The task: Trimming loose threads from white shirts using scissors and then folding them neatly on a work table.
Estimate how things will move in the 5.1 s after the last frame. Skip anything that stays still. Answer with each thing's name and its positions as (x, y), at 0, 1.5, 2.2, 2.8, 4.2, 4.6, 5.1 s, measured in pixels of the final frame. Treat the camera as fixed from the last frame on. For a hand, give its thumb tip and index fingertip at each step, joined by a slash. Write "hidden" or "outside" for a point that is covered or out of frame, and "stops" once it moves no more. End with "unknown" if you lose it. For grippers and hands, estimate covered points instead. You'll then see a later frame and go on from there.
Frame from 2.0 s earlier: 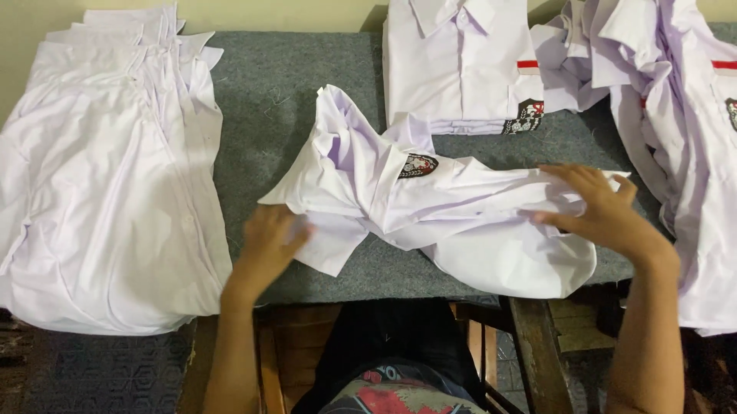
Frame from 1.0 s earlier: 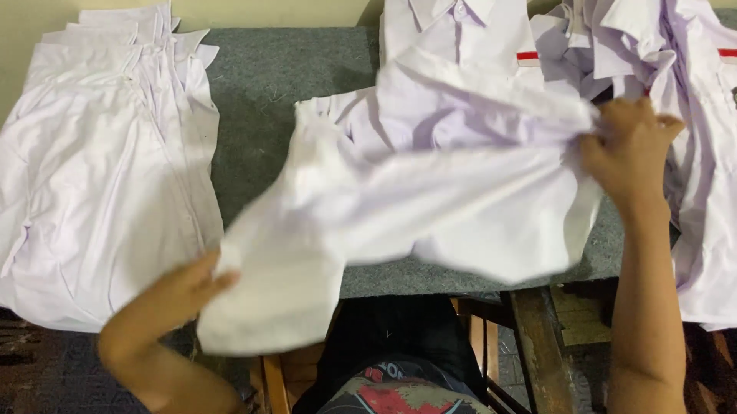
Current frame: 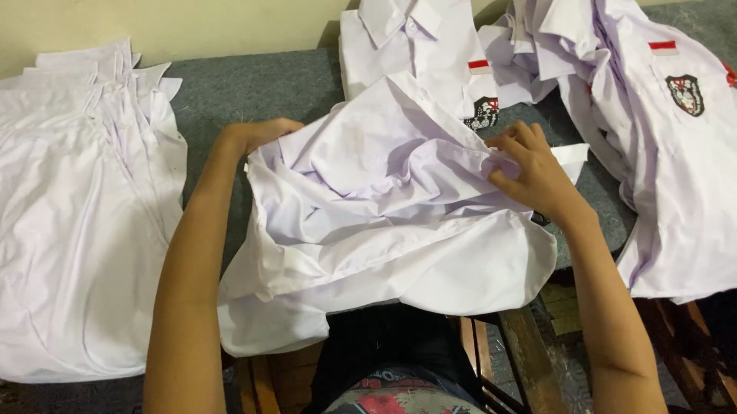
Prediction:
white short-sleeved shirt with pocket badge: (391, 219) (389, 237) (394, 204) (376, 205) (376, 210) (373, 197) (375, 197)
left hand: (314, 129)/(311, 149) (175, 256)/(217, 243) (233, 76)/(232, 83) (217, 94)/(208, 95) (225, 253)/(240, 244) (198, 181)/(188, 189) (203, 244)/(148, 227)
right hand: (491, 172)/(487, 150) (488, 267)/(474, 247) (574, 118)/(587, 140) (529, 132)/(524, 164) (560, 218)/(561, 206) (505, 158)/(511, 151) (534, 228)/(536, 229)

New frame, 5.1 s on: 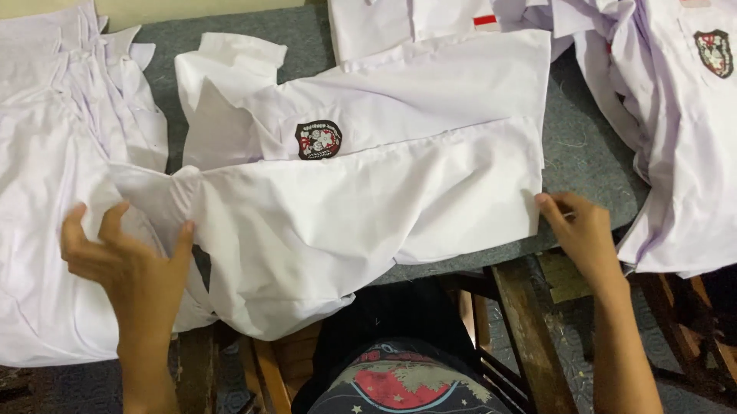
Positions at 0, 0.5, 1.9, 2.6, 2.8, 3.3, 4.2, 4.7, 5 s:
white short-sleeved shirt with pocket badge: (368, 173) (369, 177) (376, 173) (380, 171) (389, 146) (386, 152) (382, 162) stops
left hand: (186, 227)/(120, 213) (227, 261)/(219, 285) (281, 109)/(278, 88) (251, 49)/(247, 61) (255, 6)/(252, 2) (347, 173)/(344, 149) (318, 187)/(315, 161) (364, 183)/(372, 153) (359, 181)/(364, 150)
right hand: (540, 201)/(541, 201) (517, 223)/(508, 211) (504, 101)/(526, 112) (545, 102)/(563, 110) (572, 55)/(584, 65) (538, 120)/(554, 125) (544, 155)/(548, 134) (484, 160)/(484, 137) (548, 130)/(552, 124)

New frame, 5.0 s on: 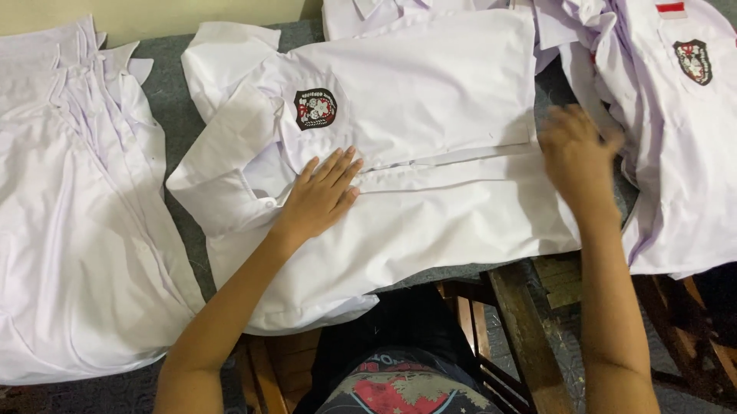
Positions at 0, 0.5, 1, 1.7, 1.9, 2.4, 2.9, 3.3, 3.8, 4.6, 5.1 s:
white short-sleeved shirt with pocket badge: (378, 173) (378, 173) (370, 172) (369, 170) (371, 169) (370, 167) (374, 168) (369, 177) stops
left hand: (358, 191)/(363, 162) (354, 189)/(362, 160) (253, 190)/(251, 168) (428, 154)/(432, 144) (433, 148)/(433, 142) (424, 153)/(432, 148) (422, 155)/(420, 142) (239, 199)/(208, 153) (204, 213)/(184, 221) (249, 220)/(229, 234) (255, 240)/(252, 222)
right hand: (540, 139)/(544, 134) (544, 145)/(563, 129) (452, 174)/(444, 154) (460, 156)/(458, 149) (452, 160)/(448, 142) (454, 152)/(446, 131) (457, 157)/(453, 126) (338, 150)/(335, 139) (260, 106)/(268, 102) (267, 183)/(270, 179) (287, 194)/(288, 188)

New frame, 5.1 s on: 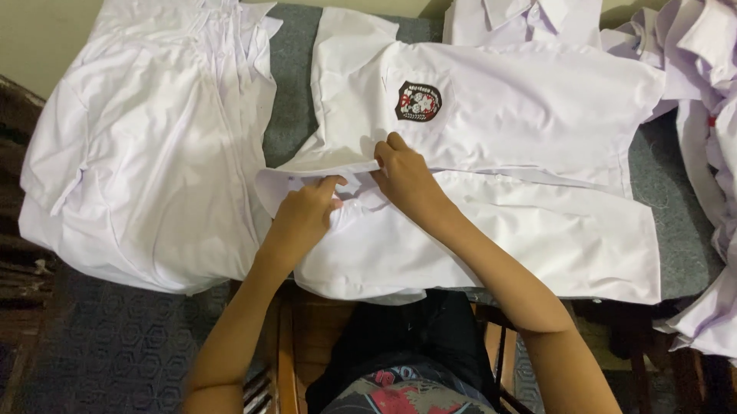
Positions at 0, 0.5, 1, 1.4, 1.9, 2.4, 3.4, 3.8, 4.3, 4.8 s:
white short-sleeved shirt with pocket badge: (461, 175) (460, 176) (462, 177) (463, 176) (461, 174) (458, 168) (466, 161) stops
left hand: (341, 205)/(342, 188) (330, 197)/(335, 193) (341, 178)/(348, 177) (352, 177)/(349, 179) (354, 175)/(351, 179) (361, 177)/(359, 179) (357, 168)/(359, 175) (368, 182)/(368, 170) (369, 181)/(367, 161) (352, 185)/(359, 163)
right hand: (377, 171)/(382, 166) (367, 175)/(371, 171) (359, 172)/(361, 171) (362, 174)/(363, 172) (361, 178)/(362, 174) (361, 182)/(369, 177) (358, 171)/(365, 164) (371, 172)/(375, 163) (376, 176)/(383, 176) (377, 168)/(379, 165)

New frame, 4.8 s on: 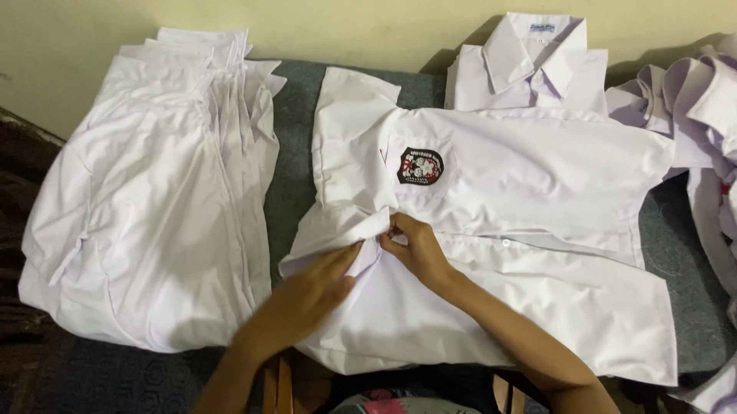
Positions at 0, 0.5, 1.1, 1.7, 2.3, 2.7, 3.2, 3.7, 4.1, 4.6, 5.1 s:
left hand: (352, 281)/(361, 244) (361, 259)/(371, 212) (374, 232)/(373, 221) (371, 242)/(373, 236) (353, 240)/(346, 247) (312, 255)/(298, 260) (349, 240)/(351, 253) (346, 236)/(350, 253) (351, 243)/(353, 262) (348, 240)/(345, 256) (346, 231)/(340, 240)
right hand: (379, 237)/(382, 234) (381, 232)/(386, 233) (382, 229)/(389, 232) (381, 230)/(381, 231) (367, 240)/(366, 240) (363, 235)/(366, 237) (358, 241)/(359, 242) (358, 239)/(359, 243) (363, 242)/(363, 246) (361, 238)/(361, 245) (365, 235)/(359, 242)

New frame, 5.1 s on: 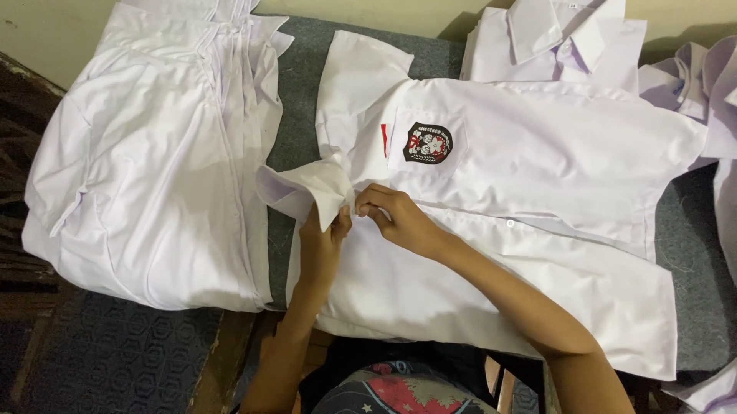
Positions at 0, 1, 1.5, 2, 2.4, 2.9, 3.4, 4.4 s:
white short-sleeved shirt with pocket badge: (478, 217) (474, 217) (474, 218) (474, 218) (475, 219) (474, 217) (474, 210) (503, 209)
left hand: (346, 202)/(339, 210) (343, 208)/(336, 218) (344, 207)/(336, 215) (347, 207)/(328, 191) (342, 216)/(331, 214) (322, 255)/(293, 244) (297, 140)/(281, 112) (453, 292)/(431, 267)
right hand: (365, 207)/(358, 213) (353, 215)/(352, 210) (352, 215)/(353, 214) (351, 213)/(351, 214) (356, 212)/(361, 198) (422, 112)/(450, 67) (623, 55)/(635, 57) (611, 211)/(623, 153)

